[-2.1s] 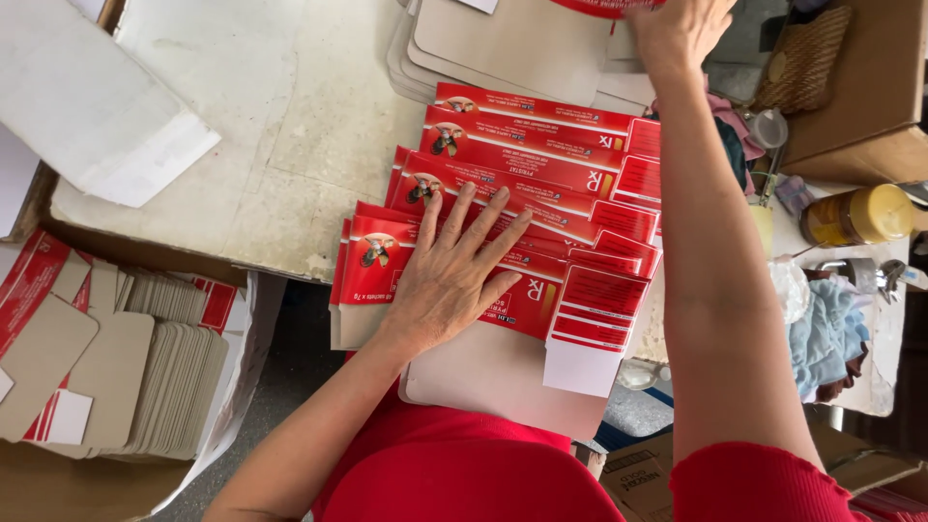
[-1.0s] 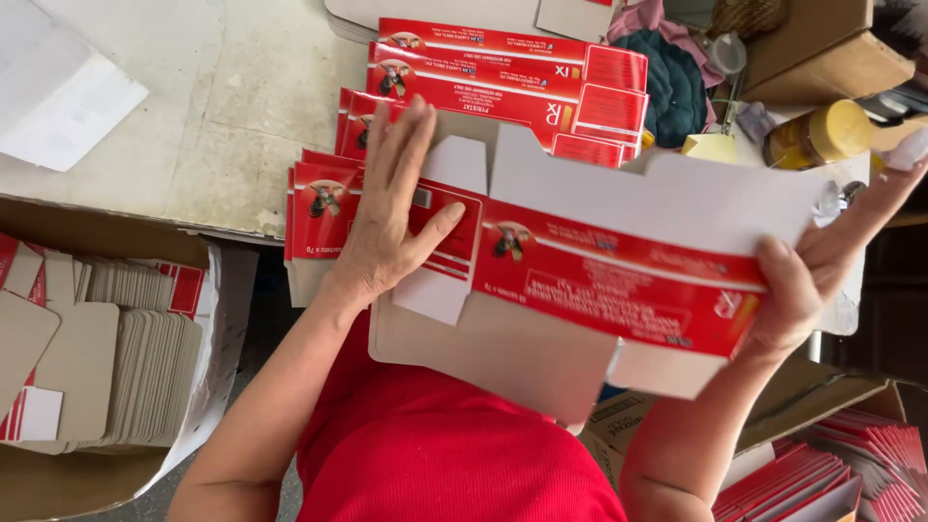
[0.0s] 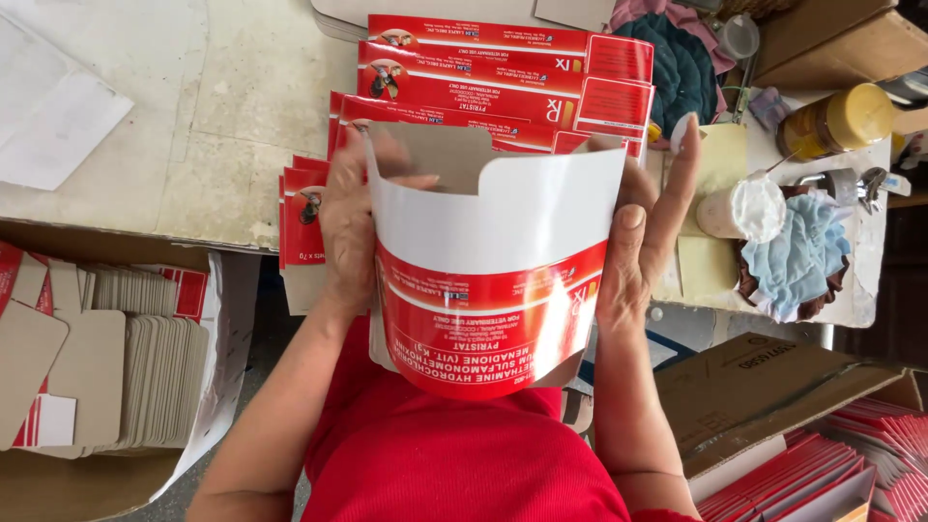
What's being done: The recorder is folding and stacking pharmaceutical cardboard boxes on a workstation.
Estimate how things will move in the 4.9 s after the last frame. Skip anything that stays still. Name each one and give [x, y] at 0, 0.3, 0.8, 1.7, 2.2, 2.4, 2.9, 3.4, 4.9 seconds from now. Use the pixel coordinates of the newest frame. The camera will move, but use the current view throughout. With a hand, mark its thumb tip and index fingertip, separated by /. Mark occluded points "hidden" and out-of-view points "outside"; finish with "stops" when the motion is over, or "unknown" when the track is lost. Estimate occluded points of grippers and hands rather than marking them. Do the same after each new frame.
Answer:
red and white medicine carton: [490, 276] [446, 245] [464, 239] [475, 249] [480, 242] [478, 245] [485, 246] [496, 246] [504, 289]
left hand: [359, 219]/[417, 182] [336, 214]/[345, 172] [369, 192]/[318, 97] [461, 259]/[385, 172] [459, 258]/[391, 168] [457, 255]/[387, 170] [460, 253]/[387, 207] [452, 249]/[378, 217] [542, 315]/[506, 315]
right hand: [632, 219]/[708, 139] [576, 198]/[663, 141] [544, 246]/[665, 173] [779, 258]/[797, 199] [684, 216]/[685, 171] [674, 214]/[671, 199] [720, 214]/[741, 201] [426, 198]/[372, 163] [517, 217]/[502, 80]

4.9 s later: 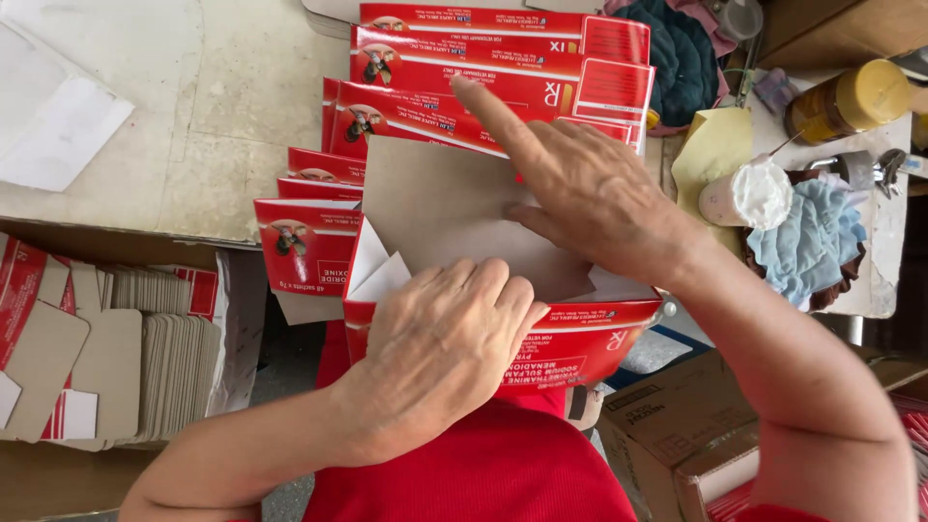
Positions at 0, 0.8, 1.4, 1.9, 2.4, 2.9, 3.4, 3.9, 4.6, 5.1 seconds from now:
red and white medicine carton: [500, 290] [444, 260] [452, 243] [452, 243] [452, 243] [452, 243] [452, 243] [452, 243] hidden hidden
red and white medicine carton: hidden hidden outside outside outside outside [580, 278] [527, 278] [439, 265] [443, 262]
left hand: [536, 318]/[499, 318] [409, 184]/[402, 134] [480, 214]/[481, 138] [475, 205]/[478, 138] [473, 203]/[474, 139] [447, 191]/[428, 105] [427, 203]/[386, 114] [349, 204]/[381, 181] [242, 192]/[301, 202] [332, 201]/[265, 138]
right hand: [510, 216]/[487, 74] [546, 194]/[521, 145] outside unknown

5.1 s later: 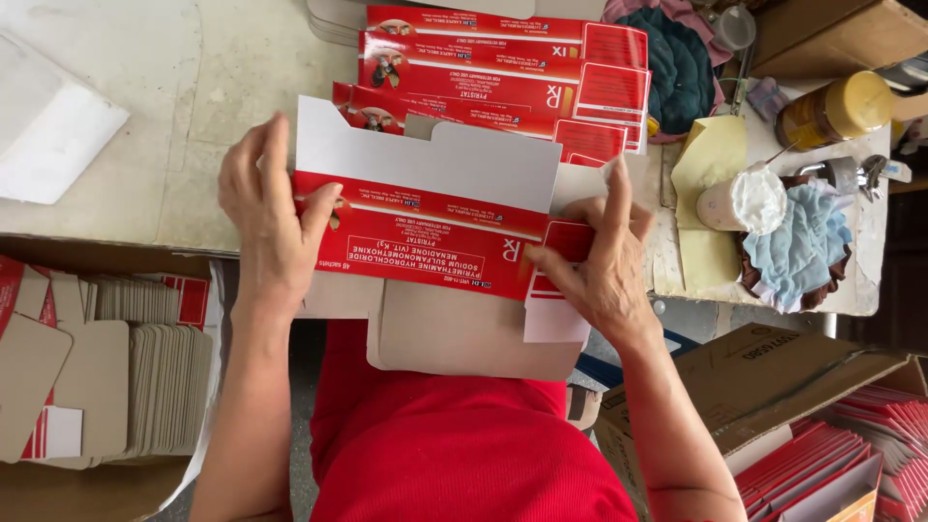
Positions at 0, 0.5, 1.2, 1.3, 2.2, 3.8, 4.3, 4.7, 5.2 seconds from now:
red and white medicine carton: [447, 246] [458, 244] [464, 249] [466, 249] [457, 255] [500, 294] [503, 309] [443, 266] [451, 270]
left hand: [337, 187]/[274, 122] [416, 254]/[363, 176] [433, 259]/[364, 179] [431, 259]/[363, 178] [432, 259]/[372, 223] [521, 344]/[497, 344] [514, 301]/[480, 299] [436, 266]/[444, 156] [436, 222]/[445, 153]
right hand: [533, 242]/[621, 165] [538, 246]/[684, 171] [657, 203]/[644, 180] [652, 207]/[637, 183] [547, 231]/[544, 185] [547, 269]/[570, 105] [567, 243]/[601, 113] [551, 170]/[562, 110] [435, 7]/outside

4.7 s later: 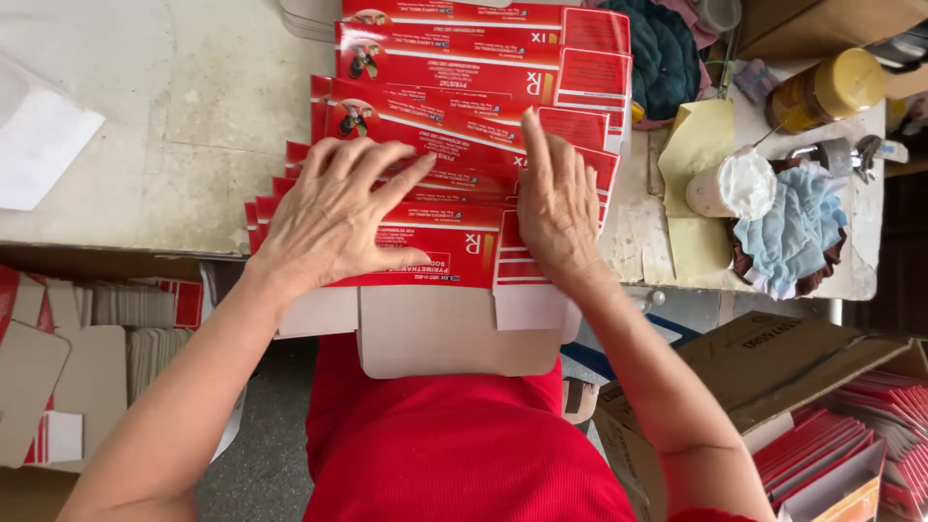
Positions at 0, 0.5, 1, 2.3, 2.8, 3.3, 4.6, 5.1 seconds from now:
red and white medicine carton: outside outside outside [471, 246] [438, 239] [444, 242] [460, 248] [445, 268]
left hand: [425, 268]/[429, 157] [424, 224]/[430, 154] [413, 222]/[435, 158] [287, 196]/[349, 142] [296, 202]/[267, 113] [411, 249]/[333, 177] [415, 242]/[339, 218] [411, 254]/[422, 209]
right hand: [538, 168]/[545, 107] [417, 7]/outside [466, 31]/outside [607, 207]/[729, 117] [521, 222]/[624, 171] [552, 220]/[667, 152] [389, 196]/[329, 149] [561, 250]/[671, 201]

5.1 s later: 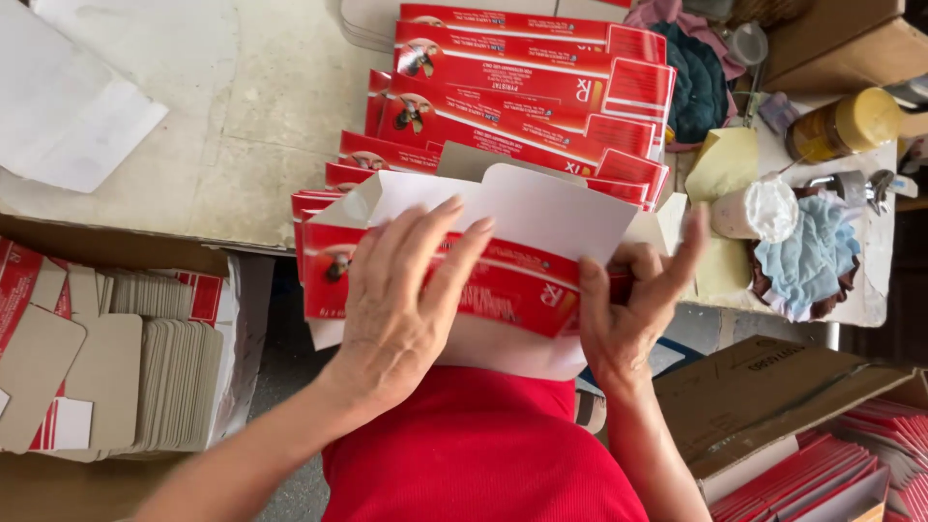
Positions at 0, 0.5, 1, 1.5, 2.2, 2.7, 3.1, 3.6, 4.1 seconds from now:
red and white medicine carton: [486, 276] [491, 299] [496, 303] [504, 304] [535, 312] [467, 278] [476, 284] [475, 284] [492, 303]
stack of folded red cartons: [515, 109] [515, 109] [515, 109] [515, 109] [515, 109] [515, 109] [509, 176] [470, 211] [490, 235]
left hand: [453, 260]/[477, 217] [479, 217]/[499, 185] [504, 227]/[519, 172] [494, 248]/[524, 183] [543, 323]/[529, 308] [440, 254]/[418, 210] [454, 267]/[458, 155] [447, 262]/[440, 86] [458, 290]/[451, 156]
right hand: [596, 264]/[711, 224] [561, 343]/[644, 220] [564, 388]/[633, 245] [564, 403]/[620, 261] [528, 267]/[497, 139] [573, 225]/[599, 167] unknown

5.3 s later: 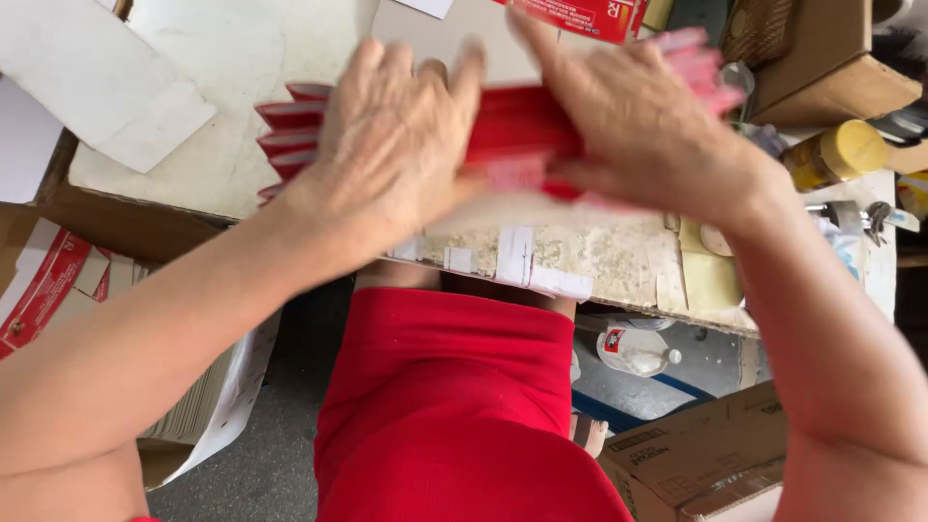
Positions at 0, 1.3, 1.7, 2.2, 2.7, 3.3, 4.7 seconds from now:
stack of folded red cartons: [500, 138] [490, 129] [484, 116] [481, 115] [473, 119] [465, 109] [381, 84]
teal and pink cloth bundle: [626, 65] [626, 65] [626, 65] [626, 65] [626, 65] [626, 65] [584, 71]
left hand: [480, 188]/[456, 53] [490, 180]/[474, 39] [480, 193]/[482, 58] [339, 187]/[340, 63] [329, 188]/[244, 12] [346, 196]/[273, 68] [400, 203]/[242, 131]
right hand: [550, 186]/outside [567, 156]/outside [631, 191]/outside [618, 161]/outside [628, 203]/[687, 11] [605, 169]/[672, 2] [546, 106]/[617, 4]

